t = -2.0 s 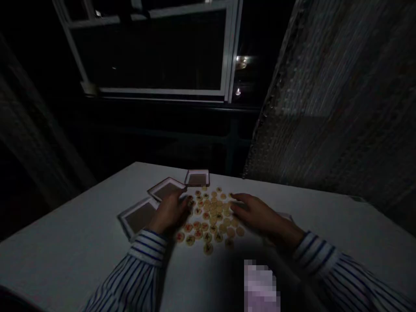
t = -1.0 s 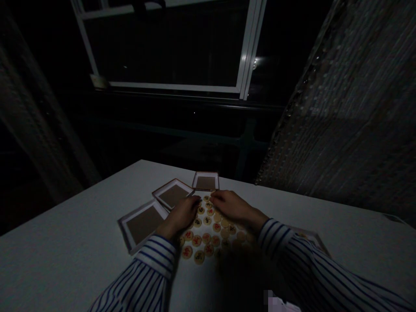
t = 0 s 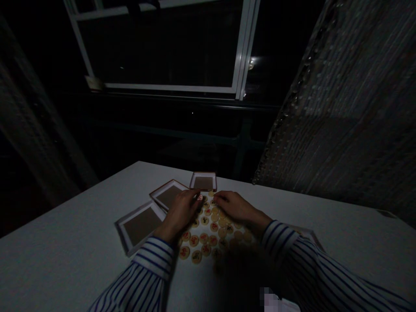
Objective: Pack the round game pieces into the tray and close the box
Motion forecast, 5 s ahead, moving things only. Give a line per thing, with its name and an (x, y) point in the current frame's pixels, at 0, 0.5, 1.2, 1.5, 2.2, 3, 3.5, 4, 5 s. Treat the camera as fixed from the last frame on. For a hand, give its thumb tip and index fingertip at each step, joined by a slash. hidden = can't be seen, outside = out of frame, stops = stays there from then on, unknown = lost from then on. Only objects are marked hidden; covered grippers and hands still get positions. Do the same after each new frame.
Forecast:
round wooden game piece with red character: (201, 198) (211, 198) (248, 218) (269, 228) (294, 240) (304, 254) (306, 256) (308, 257) (304, 252)
left hand: (202, 197)/(203, 192) (211, 201)/(213, 193) (249, 224)/(250, 211) (271, 234)/(270, 220) (299, 244)/(298, 232) (307, 263)/(309, 247) (309, 265)/(312, 252) (301, 254)/(301, 246) (307, 256)/(301, 248)
right hand: (216, 198)/(212, 202) (227, 198)/(221, 200) (274, 217)/(259, 212) (293, 230)/(276, 222) (323, 244)/(305, 237) (314, 258)/(303, 250) (312, 259)/(302, 255) (315, 258)/(301, 251) (310, 258)/(300, 248)

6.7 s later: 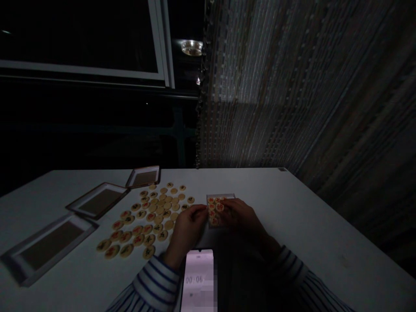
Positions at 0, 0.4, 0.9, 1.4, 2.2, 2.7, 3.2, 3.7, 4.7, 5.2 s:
round wooden game piece with red character: (220, 207) (230, 193) (230, 191) (231, 194) (231, 198) (231, 198) (231, 199) (231, 199) hidden hidden
left hand: (208, 211)/(209, 209) (209, 218)/(212, 211) (208, 220)/(213, 213) (208, 220)/(213, 213) (209, 219)/(213, 213) stops
right hand: (222, 213)/(219, 203) (232, 198)/(229, 188) (232, 193)/(229, 190) (231, 196)/(231, 193) (233, 199)/(230, 196) stops

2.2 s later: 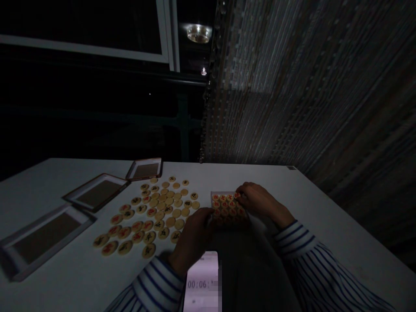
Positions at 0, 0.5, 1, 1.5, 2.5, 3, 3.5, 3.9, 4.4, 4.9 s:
right hand: (240, 198)/(237, 194) (240, 198)/(238, 195) (240, 198)/(237, 194) (238, 197)/(240, 196) (239, 197)/(240, 196) (239, 196)/(237, 195) (242, 195)/(238, 196) (241, 196)/(237, 196) (243, 199)/(241, 199) (241, 202)/(243, 202)

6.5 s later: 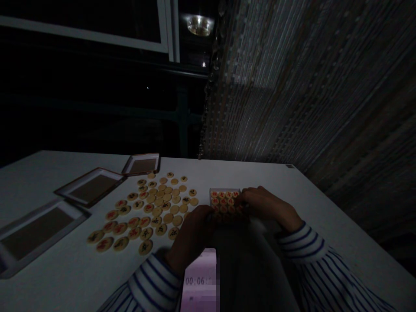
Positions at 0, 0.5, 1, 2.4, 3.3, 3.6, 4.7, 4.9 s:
left hand: (214, 216)/(218, 213) (214, 217)/(217, 213) (215, 216)/(219, 214) (214, 217)/(218, 214) (214, 219)/(218, 214) (214, 219)/(218, 215) (212, 225)/(219, 213) (212, 225)/(219, 213)
right hand: (246, 207)/(238, 206) (245, 202)/(240, 200) (244, 201)/(242, 200) (242, 200)/(243, 200) (247, 208)/(239, 207) (247, 208)/(239, 208) (244, 224)/(240, 201) (245, 224)/(241, 202)

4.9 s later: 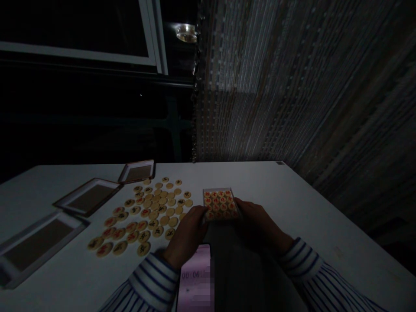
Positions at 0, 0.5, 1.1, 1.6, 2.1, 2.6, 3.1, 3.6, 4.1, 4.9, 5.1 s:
round wooden game piece with black character: hidden hidden hidden hidden (170, 233) (170, 233) (170, 233) (171, 223) (191, 205) (210, 207) (213, 209)
left hand: (206, 223)/(211, 211) (206, 221)/(210, 209) (168, 237)/(166, 228) (169, 239)/(166, 229) (167, 237)/(166, 228) (169, 236)/(167, 227) (170, 236)/(169, 228) (174, 228)/(172, 215) (193, 208)/(191, 199) (212, 210)/(210, 201) (214, 214)/(213, 204)
right hand: (237, 220)/(233, 199) (234, 219)/(234, 197) (243, 208)/(240, 196) (242, 206)/(240, 197) (210, 205)/(204, 202) (208, 214)/(201, 209) (214, 213)/(207, 206) (219, 210)/(212, 203) (231, 202)/(225, 198) (231, 204)/(224, 207) (227, 206)/(222, 207)

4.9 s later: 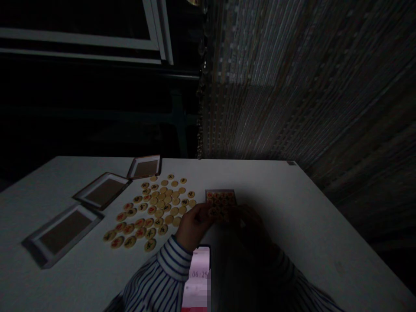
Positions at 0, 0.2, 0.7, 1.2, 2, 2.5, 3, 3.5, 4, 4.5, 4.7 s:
left hand: (214, 217)/(213, 207) (216, 221)/(216, 210) (221, 225)/(223, 217) (218, 221)/(219, 215) (215, 217)/(218, 212) (218, 221)/(219, 212) (217, 217)/(218, 214) (214, 215)/(217, 211) (211, 212)/(213, 211) (207, 220)/(208, 211) (207, 222)/(209, 212)
right hand: (233, 215)/(226, 216) (229, 216)/(224, 216) (227, 220)/(219, 217) (227, 216)/(223, 213) (224, 216)/(221, 215) (224, 218)/(219, 216) (224, 221)/(218, 218) (224, 219)/(217, 214) (224, 219)/(219, 217) (245, 213)/(241, 205) (241, 215)/(237, 208)

